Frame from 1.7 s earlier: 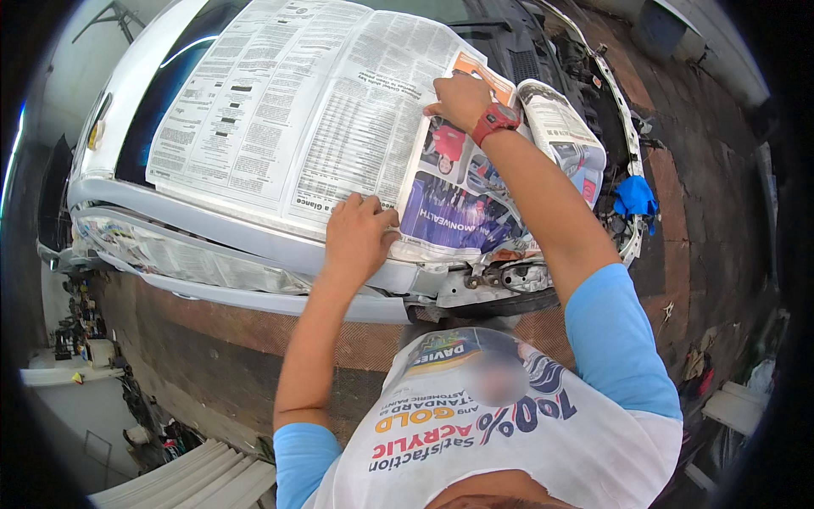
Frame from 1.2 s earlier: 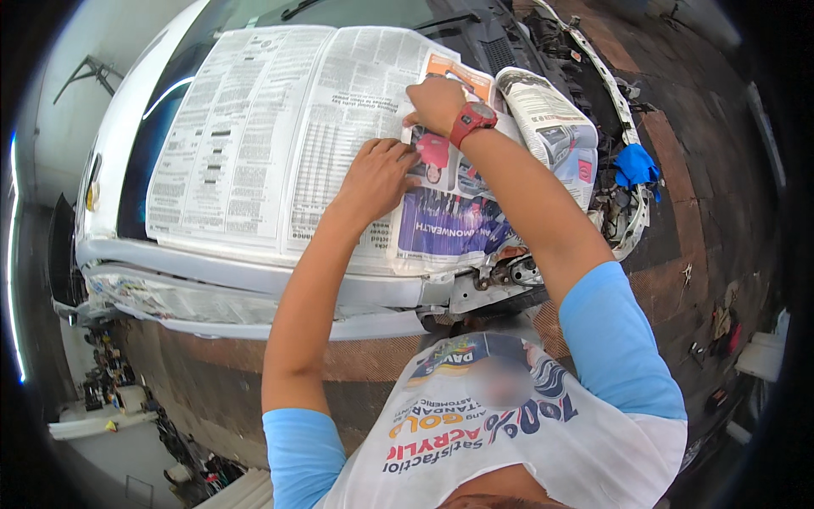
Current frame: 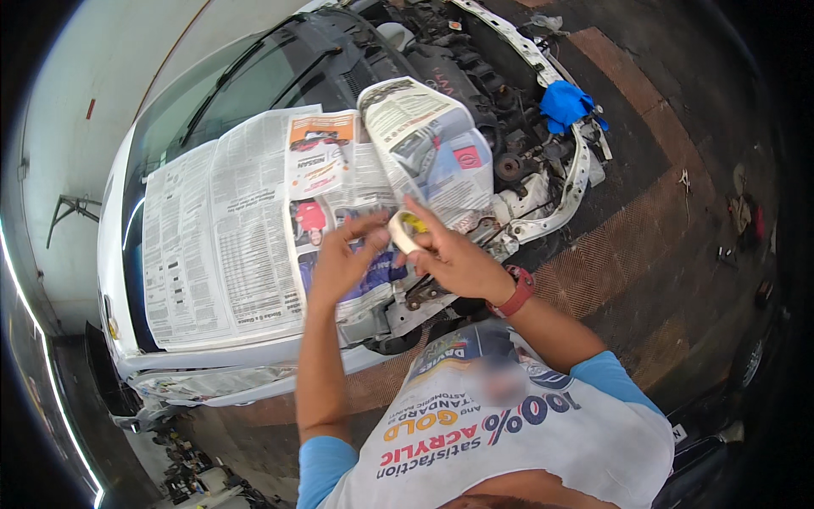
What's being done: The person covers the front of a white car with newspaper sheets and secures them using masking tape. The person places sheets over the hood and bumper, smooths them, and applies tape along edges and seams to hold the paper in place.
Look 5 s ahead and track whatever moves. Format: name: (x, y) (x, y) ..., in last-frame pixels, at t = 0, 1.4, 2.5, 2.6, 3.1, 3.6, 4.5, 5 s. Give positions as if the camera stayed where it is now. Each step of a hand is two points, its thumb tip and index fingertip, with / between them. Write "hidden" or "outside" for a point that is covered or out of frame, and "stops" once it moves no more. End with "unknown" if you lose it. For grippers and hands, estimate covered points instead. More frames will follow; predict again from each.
masking tape roll: (408, 233) (484, 98) (505, 153) (504, 152) (502, 154) (499, 158) (516, 238) (507, 230)
newspaper sheet with colorful ads: (375, 191) (380, 201) (382, 204) (382, 202) (381, 199) (381, 202) (455, 155) (455, 155)
strip of masking tape: hidden (335, 342) (312, 99) (311, 106) stops
left hand: (383, 233)/(378, 214) (337, 362)/(327, 364) (321, 111)/(305, 93) (320, 119)/(304, 96) (306, 115)/(291, 103) (314, 123)/(297, 105) (503, 242)/(499, 232) (436, 200)/(432, 208)
right hand: (414, 254)/(409, 194) (448, 100)/(455, 104) (472, 150)/(480, 152) (471, 149)/(480, 152) (470, 151)/(479, 155) (464, 154)/(473, 160) (505, 270)/(505, 259) (491, 253)/(490, 239)

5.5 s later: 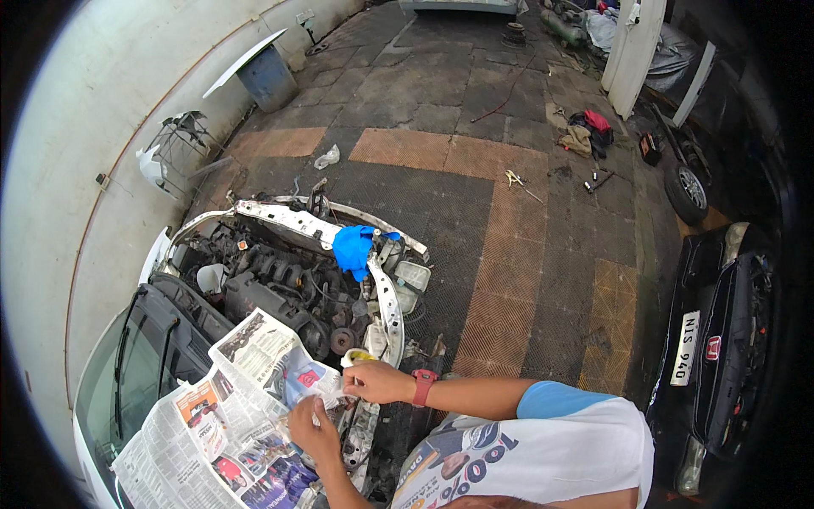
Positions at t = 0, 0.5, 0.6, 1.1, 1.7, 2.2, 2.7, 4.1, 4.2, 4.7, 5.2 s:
masking tape roll: (359, 363) (414, 335) (400, 338) (365, 357) (368, 354) (369, 350) (367, 346) outside outside hidden hidden
newspaper sheet with colorful ads: (252, 410) (263, 422) (263, 421) (262, 419) (273, 421) (269, 423) (256, 446) stops
left hand: (317, 401)/(308, 395) (352, 396)/(336, 377) (354, 398)/(343, 383) (347, 401)/(344, 389) (349, 395)/(343, 388) (356, 378)/(340, 377) (370, 438)/(356, 429) unknown
right hand: (346, 389)/(351, 386) (397, 354)/(404, 354) (383, 360)/(392, 359) (341, 384)/(350, 379) (358, 379)/(359, 374) (366, 375)/(368, 372) (363, 360)/(354, 351) outside outside unknown

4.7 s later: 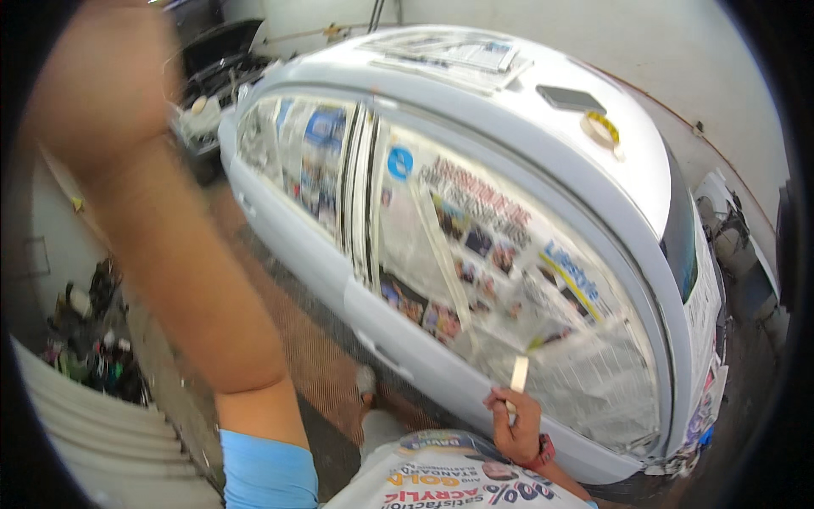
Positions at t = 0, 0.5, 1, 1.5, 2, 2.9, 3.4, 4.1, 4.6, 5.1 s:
masking tape roll: (519, 379) (444, 336) (437, 334) (446, 316) (444, 312) (547, 371) (504, 85) (441, 41) hidden hidden
black-and-white newspaper sheet: hidden hidden hidden hidden hidden hidden hidden (394, 11) (398, 41) outside
folded newspaper section: hidden (316, 43) (316, 43) (327, 42) outside (398, 7) (413, 28) (367, 17) (372, 24) (291, 21)
right hand: (497, 405)/(495, 392) (412, 348)/(416, 332) (407, 337)/(418, 323) (420, 322)/(425, 310) (418, 316)/(419, 306) (516, 374)/(519, 364) (470, 113)/(459, 89) (415, 59)/(425, 55) (435, 33)/(446, 22) outside

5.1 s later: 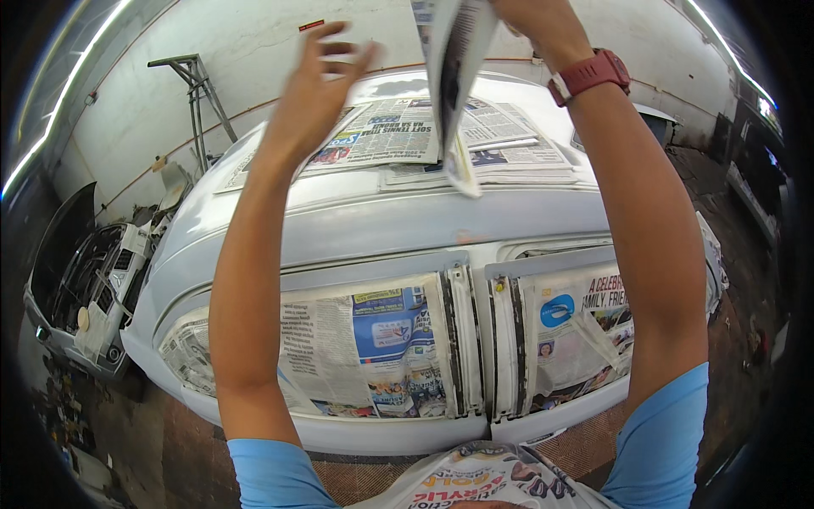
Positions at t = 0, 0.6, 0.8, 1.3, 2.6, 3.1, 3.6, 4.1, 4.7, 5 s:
masking tape roll: hidden (442, 19) hidden hidden (741, 412) (682, 452) (667, 459) (671, 462) (677, 448) (668, 463)
black-and-white newspaper sheet: (455, 76) (423, 112) (404, 118) (509, 163) (681, 433) (677, 451) (675, 460) (661, 463) (655, 469) (657, 462)
left hand: (378, 51)/(337, 29) (394, 38)/(383, 40) (323, 45)/(300, 40) (291, 123)/(289, 113) (652, 368)/(650, 359) (683, 419)/(693, 416) (672, 448)/(674, 444) (674, 444)/(680, 434) (670, 450)/(675, 444) (678, 428)/(674, 426)
right hand: outside outside outside (658, 99)/(649, 108) (728, 419)/(727, 417) (679, 458)/(688, 441) (666, 464)/(673, 451) (674, 460)/(670, 463) (680, 447)/(673, 457) (664, 465)/(674, 451)

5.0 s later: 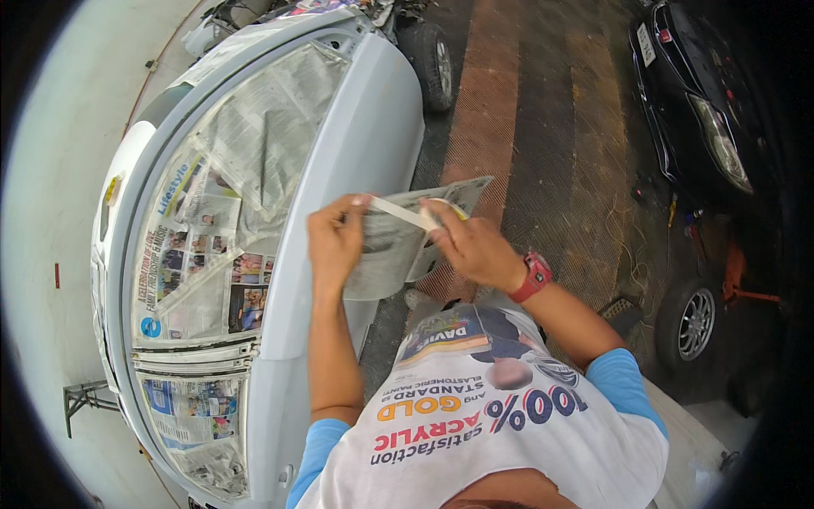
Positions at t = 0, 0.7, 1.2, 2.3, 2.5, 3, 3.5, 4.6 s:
masking tape roll: (444, 215) hidden hidden (487, 98) (483, 82) (483, 57) (420, 87) (510, 90)
black-and-white newspaper sheet: (401, 244) (356, 226) (354, 222) (418, 209) (412, 201) (398, 188) (385, 218) (458, 194)
left hand: (364, 199)/(368, 198) (287, 176)/(288, 182) (248, 183)/(255, 181) (389, 176)/(387, 172) (378, 171)/(377, 165) (356, 175)/(333, 143) (385, 166)/(382, 150) (457, 180)/(453, 140)
right hand: (436, 225)/(433, 198) (459, 198)/(452, 178) (458, 179)/(459, 188) (467, 135)/(465, 119) (450, 119)/(456, 106) (431, 108)/(429, 98) (412, 135)/(399, 118) (476, 155)/(467, 121)

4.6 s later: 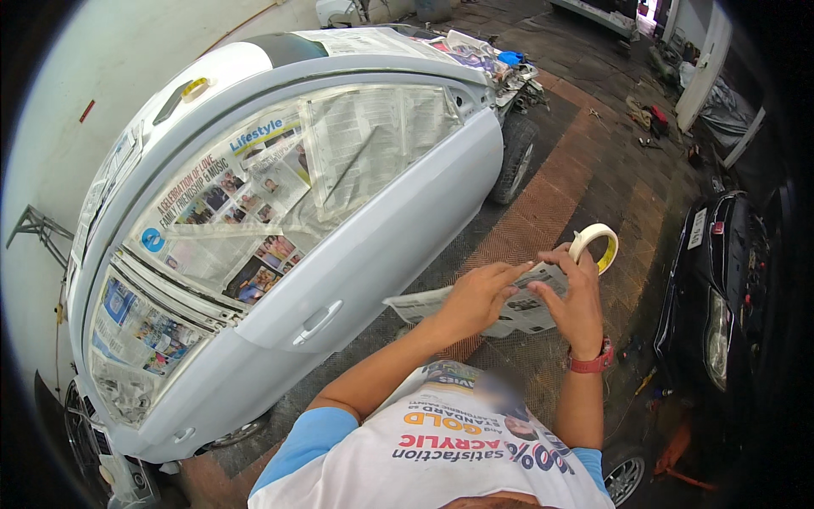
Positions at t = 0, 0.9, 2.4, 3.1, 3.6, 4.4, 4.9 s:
masking tape roll: (594, 249) outside (323, 34) (330, 31) (320, 33) stops
black-and-white newspaper sheet: (509, 305) (478, 50) (309, 44) (315, 44) (312, 49) stops
left hand: (513, 293)/(530, 261) (453, 73)/(450, 49) (285, 68)/(270, 61) (273, 63)/(278, 58) (277, 76)/(281, 69) (272, 81)/(275, 75) (273, 78)/(275, 74)
right hand: (539, 283)/(550, 254) outside (311, 56)/(304, 50) stops

